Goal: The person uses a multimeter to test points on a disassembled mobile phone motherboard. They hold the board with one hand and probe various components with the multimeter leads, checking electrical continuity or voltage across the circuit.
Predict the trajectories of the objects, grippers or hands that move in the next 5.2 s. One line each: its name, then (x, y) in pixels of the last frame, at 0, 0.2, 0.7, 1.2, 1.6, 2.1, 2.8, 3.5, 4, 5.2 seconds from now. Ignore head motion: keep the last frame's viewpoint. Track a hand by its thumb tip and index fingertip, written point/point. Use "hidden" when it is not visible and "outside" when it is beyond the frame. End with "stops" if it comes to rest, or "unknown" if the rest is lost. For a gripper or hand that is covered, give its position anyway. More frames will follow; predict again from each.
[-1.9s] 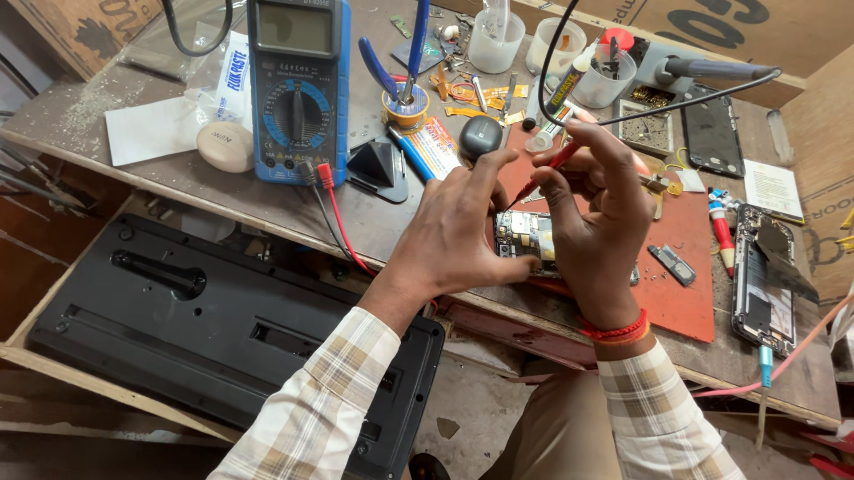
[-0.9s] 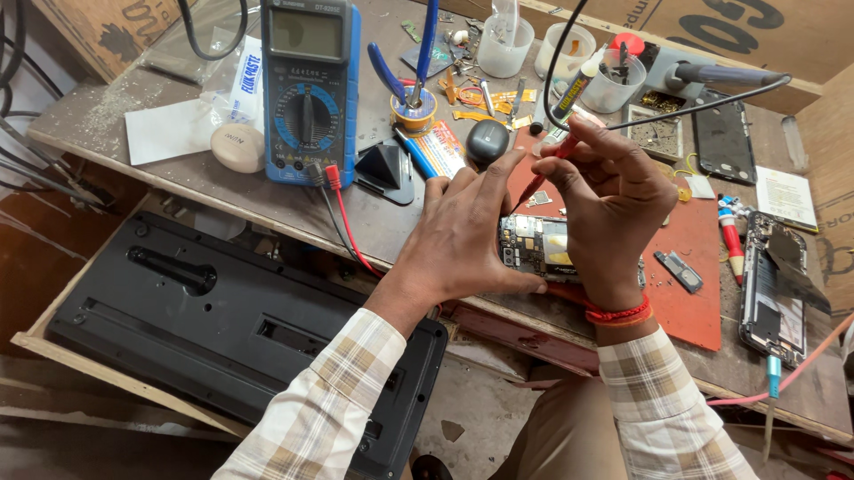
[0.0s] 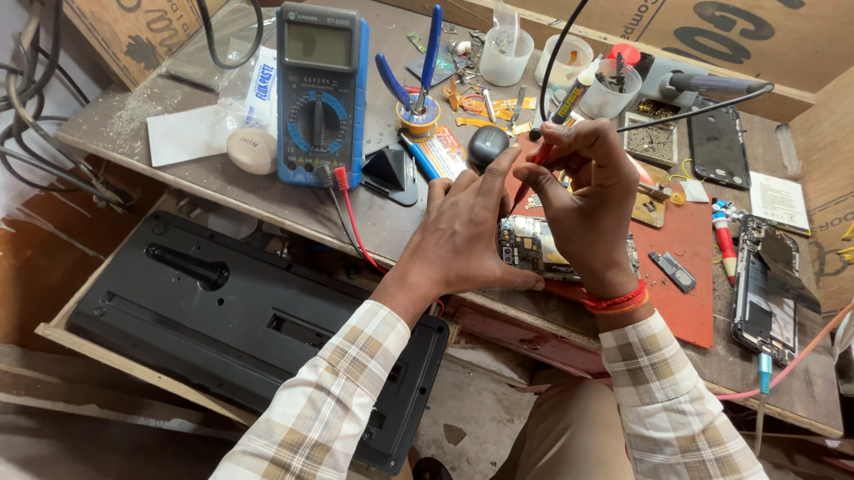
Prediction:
red multimeter probe: (535, 165) (527, 160) (540, 164) (535, 164) (540, 168) (542, 160) (537, 169) (539, 164) (529, 158) (740, 229)
left hand: (533, 284)/(512, 142) (530, 285)/(508, 142) (530, 285)/(510, 140) (530, 286)/(510, 139) (540, 282)/(511, 136) (536, 288)/(513, 138) (538, 267)/(509, 130) (537, 285)/(509, 135) (534, 285)/(511, 138) (512, 227)/(494, 140)
right hand: (518, 165)/(549, 142) (519, 165)/(537, 133) (521, 167)/(556, 133) (522, 169)/(548, 133) (519, 163)/(559, 139) (532, 175)/(562, 129) (526, 178)/(554, 144) (527, 176)/(558, 130) (516, 172)/(545, 129) (755, 214)/(801, 198)

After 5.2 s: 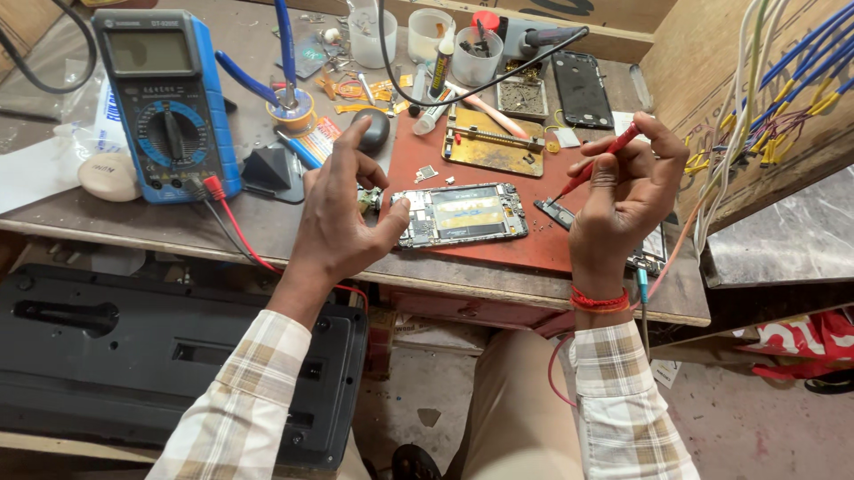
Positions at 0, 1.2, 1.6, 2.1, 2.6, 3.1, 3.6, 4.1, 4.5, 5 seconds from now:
red multimeter probe: (596, 164) (575, 162) (575, 153) (568, 150) (561, 154) (599, 154) (617, 174) (600, 180) (600, 178) (584, 165)
left hand: (402, 203)/(364, 120) (395, 200)/(381, 141) (396, 199)/(383, 148) (402, 195)/(389, 143) (401, 193)/(391, 143) (418, 210)/(403, 158) (425, 216)/(410, 158) (428, 215)/(413, 157) (424, 213)/(411, 156) (410, 192)/(417, 181)
right hand: (606, 148)/(634, 126) (579, 150)/(592, 122) (577, 145)/(586, 120) (572, 141)/(581, 117) (570, 138)/(592, 118) (612, 148)/(642, 127) (630, 152)/(663, 133) (603, 160)/(636, 138) (604, 160)/(637, 138) (603, 135)/(635, 117)

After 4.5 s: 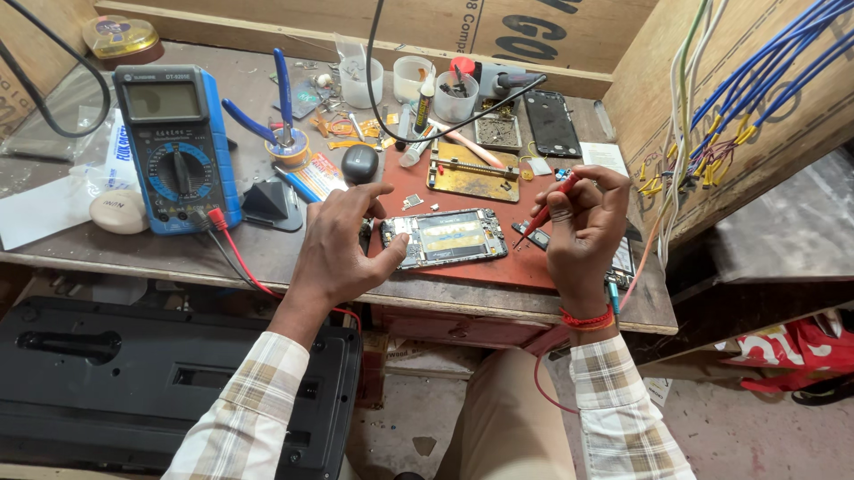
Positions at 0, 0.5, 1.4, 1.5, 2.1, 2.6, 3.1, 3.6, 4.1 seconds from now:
red multimeter probe: (550, 207) (535, 196) (450, 186) (468, 180) (520, 198) (512, 200) stops
small green circuit board: (366, 229) (363, 229) (364, 236) (362, 235) (353, 227) (352, 225) (350, 227) stops
left hand: (401, 240)/(389, 192) (389, 222)/(394, 212) (404, 237)/(398, 235) (401, 234)/(397, 233) (384, 219)/(388, 219) (390, 222)/(395, 213) (389, 223)/(392, 217) (373, 226)/(377, 221) (372, 231)/(372, 229)
right hand: (552, 191)/(576, 173) (548, 171)/(573, 156) (463, 163)/(487, 146) (482, 160)/(505, 145) (532, 177)/(558, 170) (526, 177)/(552, 165) (522, 179)/(551, 163) (517, 179)/(547, 164) (515, 181)/(542, 166)

